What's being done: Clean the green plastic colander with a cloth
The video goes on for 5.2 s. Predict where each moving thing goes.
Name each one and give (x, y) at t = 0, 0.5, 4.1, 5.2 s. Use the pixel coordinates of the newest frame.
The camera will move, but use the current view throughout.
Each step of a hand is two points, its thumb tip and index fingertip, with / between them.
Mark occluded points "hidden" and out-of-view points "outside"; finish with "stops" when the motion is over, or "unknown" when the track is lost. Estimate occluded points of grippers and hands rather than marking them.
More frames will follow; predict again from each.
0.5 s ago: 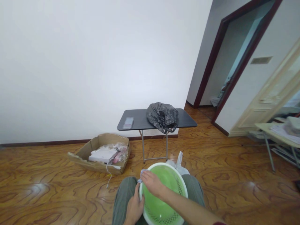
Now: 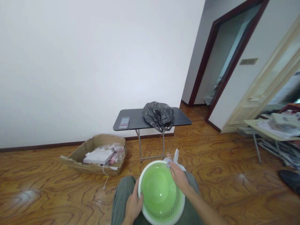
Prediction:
small pale lavender cloth: (168, 163) (141, 171) (173, 207) (175, 182)
right hand: (171, 168)/(167, 163) (143, 175)/(139, 173) (174, 216)/(171, 213) (178, 187)/(173, 183)

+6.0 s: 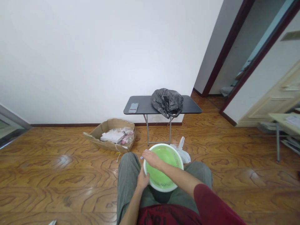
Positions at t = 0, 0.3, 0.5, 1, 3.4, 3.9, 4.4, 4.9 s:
green plastic colander with white rim: (164, 167) (164, 168) (164, 167) (164, 167) (162, 167) (166, 171) stops
small pale lavender cloth: (142, 157) (145, 153) (156, 143) (177, 151) (158, 185) (159, 180) (160, 176) (159, 177)
left hand: (150, 172)/(145, 160) (150, 172)/(145, 160) (150, 172)/(145, 161) (150, 172)/(145, 161) (146, 172)/(143, 162) (147, 172)/(144, 164) (147, 174)/(143, 162) (148, 179)/(142, 162)
right hand: (145, 157)/(141, 157) (148, 153)/(144, 154) (159, 144)/(155, 143) (179, 154)/(176, 150) (159, 186)/(157, 187) unknown

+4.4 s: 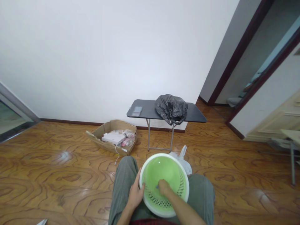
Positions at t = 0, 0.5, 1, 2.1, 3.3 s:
small pale lavender cloth: (157, 186) (156, 188) (161, 187) (159, 188) (150, 157)
left hand: (143, 183)/(141, 169) (144, 188)/(140, 169) (146, 190)/(142, 170) (146, 187)/(140, 171) unknown
right hand: (159, 188)/(157, 188) (158, 187)/(157, 188) (163, 187)/(161, 186) (159, 188)/(157, 188) (153, 164)/(147, 160)

